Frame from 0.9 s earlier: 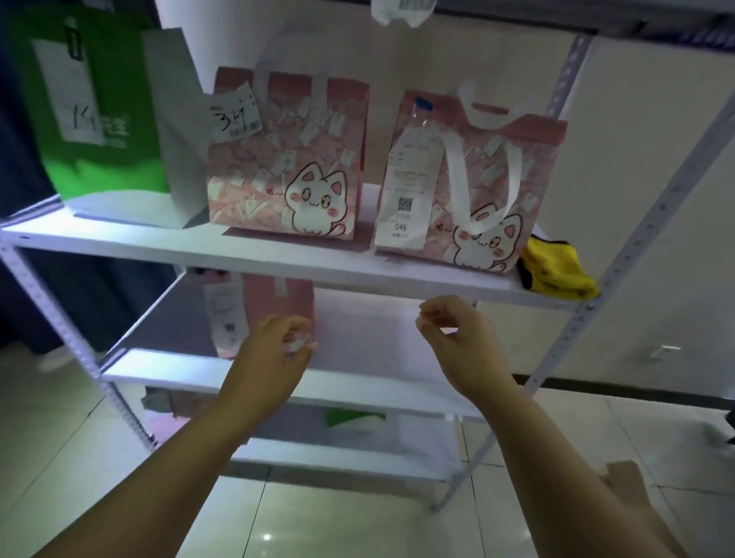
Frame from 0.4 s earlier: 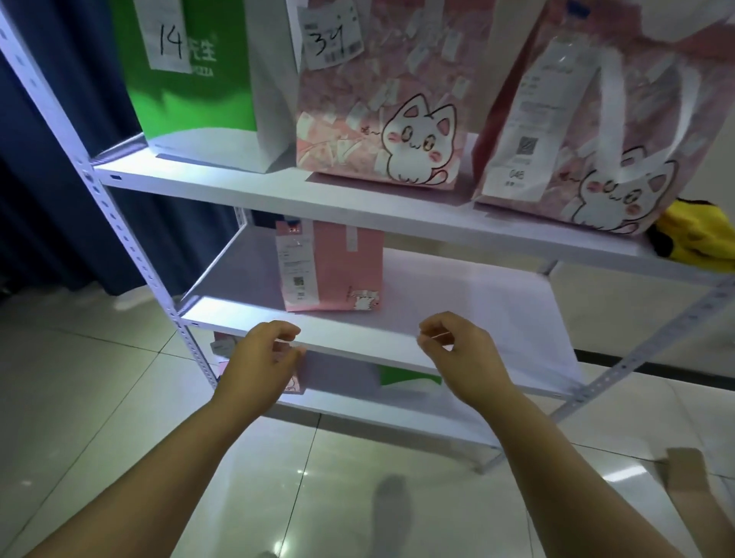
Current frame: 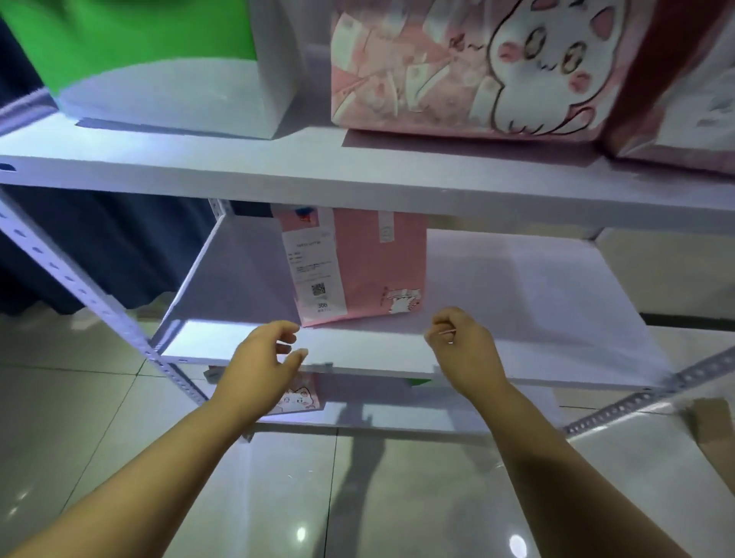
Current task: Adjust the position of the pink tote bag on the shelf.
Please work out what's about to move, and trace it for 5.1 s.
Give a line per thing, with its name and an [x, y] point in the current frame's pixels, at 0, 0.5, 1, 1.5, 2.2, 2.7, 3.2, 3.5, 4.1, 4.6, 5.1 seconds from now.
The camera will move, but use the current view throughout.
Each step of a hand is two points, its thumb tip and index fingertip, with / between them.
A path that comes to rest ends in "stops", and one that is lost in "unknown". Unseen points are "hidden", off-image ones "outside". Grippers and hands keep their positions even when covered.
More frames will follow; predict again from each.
plain pink tote bag with receipt: [354, 260] [357, 259] [308, 264] [297, 277] [297, 277] [297, 277] [297, 277] [297, 277] [297, 277] [297, 277] hidden
pink patterned cat tote bag: [287, 394] [287, 394] [287, 394] [287, 394] [287, 394] [271, 375] [300, 365] stops
green Mister Pizza bag: [418, 383] [418, 383] [418, 383] [418, 383] [418, 383] [418, 383] [418, 383] [418, 383] [418, 383] [418, 383] [443, 358]
left hand: [304, 346]/[298, 326] [313, 333]/[305, 300] [256, 324]/[248, 295] [228, 336]/[209, 310] [247, 416]/[239, 401] [251, 408]/[225, 393] [263, 399]/[244, 382] [268, 404]/[248, 387] [401, 427]/[393, 409] [419, 384]/[407, 371] [409, 367]/[410, 375]
right hand: [433, 330]/[430, 326] [402, 316]/[410, 283] [352, 327]/[358, 300] [346, 335]/[360, 309] [309, 408]/[304, 408] [305, 389]/[314, 387] [339, 387]/[335, 385] [336, 390]/[339, 390] [448, 429]/[449, 428] [482, 404]/[487, 398] [475, 381]/[472, 378]

